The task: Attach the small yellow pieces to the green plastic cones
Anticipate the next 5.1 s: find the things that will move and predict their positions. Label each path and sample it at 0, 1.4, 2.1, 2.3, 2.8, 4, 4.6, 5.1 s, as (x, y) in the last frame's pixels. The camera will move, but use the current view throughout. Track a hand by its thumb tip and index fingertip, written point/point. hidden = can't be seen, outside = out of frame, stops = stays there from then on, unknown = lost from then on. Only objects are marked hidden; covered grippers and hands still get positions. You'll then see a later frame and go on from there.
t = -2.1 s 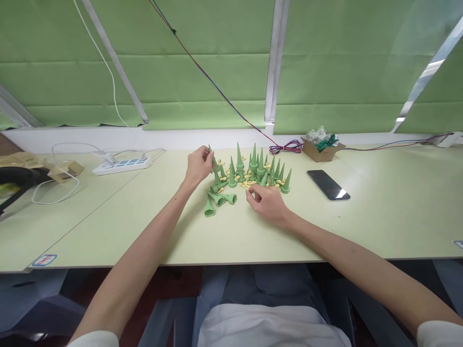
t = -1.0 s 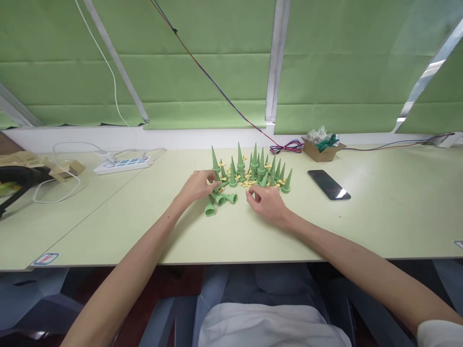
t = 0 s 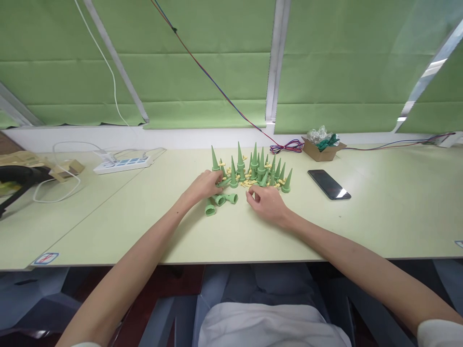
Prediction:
green plastic cone: (221, 181) (241, 180) (241, 186) (241, 187) (238, 188) stops
left hand: (220, 190)/(219, 185) (249, 185)/(236, 185) (250, 184)/(236, 193) (249, 183)/(235, 193) (247, 184)/(232, 193) (247, 183)/(233, 194) (246, 188)/(237, 194) (247, 187)/(237, 192)
right hand: (250, 194)/(250, 200) (254, 194)/(249, 183) (254, 195)/(249, 178) (252, 195)/(247, 176) (247, 197)/(246, 177) (251, 196)/(242, 181) (255, 198)/(244, 184) (256, 198)/(246, 192)

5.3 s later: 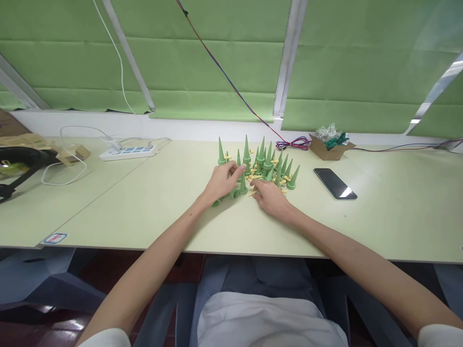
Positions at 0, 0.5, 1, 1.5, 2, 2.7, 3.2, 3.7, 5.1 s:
small yellow plastic piece: (252, 193) (253, 193) (259, 177) (257, 179) (256, 178) (259, 176) (259, 176) (258, 176) (254, 179)
left hand: (247, 167)/(240, 177) (247, 169)/(236, 183) (249, 176)/(247, 180) (256, 181)/(255, 184) (254, 177)/(253, 185) (248, 168)/(246, 178) (247, 166)/(242, 164) (246, 186)/(244, 186) (254, 180)/(242, 185)
right hand: (257, 194)/(250, 188) (252, 194)/(249, 195) (256, 177)/(254, 181) (259, 173)/(262, 187) (259, 175)/(258, 179) (259, 175)/(261, 181) (259, 175)/(261, 181) (258, 175)/(259, 181) (255, 181)/(258, 189)

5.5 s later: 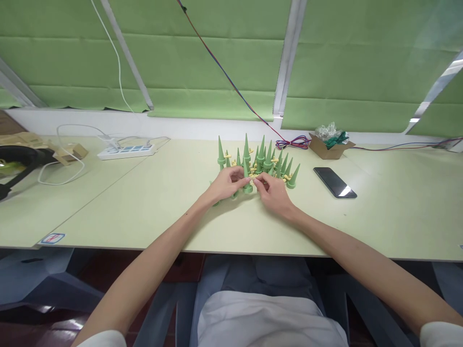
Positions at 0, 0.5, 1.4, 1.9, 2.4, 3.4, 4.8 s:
left hand: (256, 179)/(242, 184) (256, 181)/(246, 185) (251, 170)/(244, 190) (258, 181)/(244, 188) (258, 183)/(243, 184) (256, 177)/(241, 190) (253, 170)/(250, 193)
right hand: (254, 180)/(257, 188) (255, 178)/(258, 188) (261, 171)/(261, 178) stops

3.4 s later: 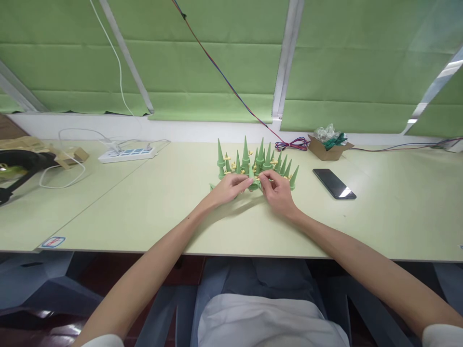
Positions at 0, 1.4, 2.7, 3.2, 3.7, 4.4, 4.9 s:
left hand: (255, 179)/(241, 192) (252, 172)/(250, 195) (247, 167)/(248, 191) (248, 167)/(254, 196) (252, 174)/(242, 193) (254, 183)/(249, 188) (250, 170)/(248, 189)

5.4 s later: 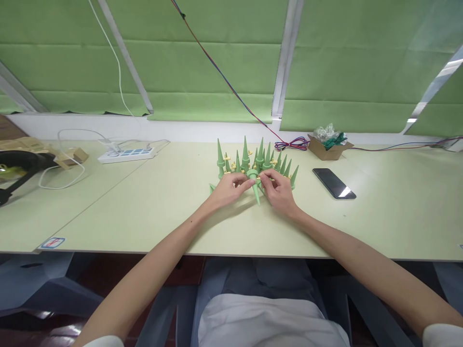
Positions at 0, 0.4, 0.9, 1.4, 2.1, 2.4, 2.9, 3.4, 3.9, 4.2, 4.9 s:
left hand: (256, 179)/(246, 191) (258, 186)/(244, 189) (252, 179)/(248, 185) (252, 173)/(240, 191) (257, 182)/(251, 183) (254, 176)/(252, 176) (254, 172)/(252, 193) (256, 184)/(248, 193) (258, 185)/(249, 186) (256, 181)/(252, 176) (251, 168)/(250, 191)

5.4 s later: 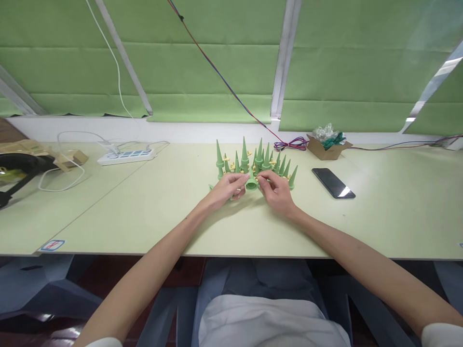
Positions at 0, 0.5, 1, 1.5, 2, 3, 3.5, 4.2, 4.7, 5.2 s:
left hand: (253, 176)/(242, 190) (257, 185)/(254, 184) (254, 184)/(254, 180) (252, 172)/(250, 191) (254, 180)/(247, 195) (255, 184)/(247, 187) (252, 182)/(248, 188) (253, 176)/(241, 190) (254, 183)/(248, 190) (255, 184)/(250, 186)

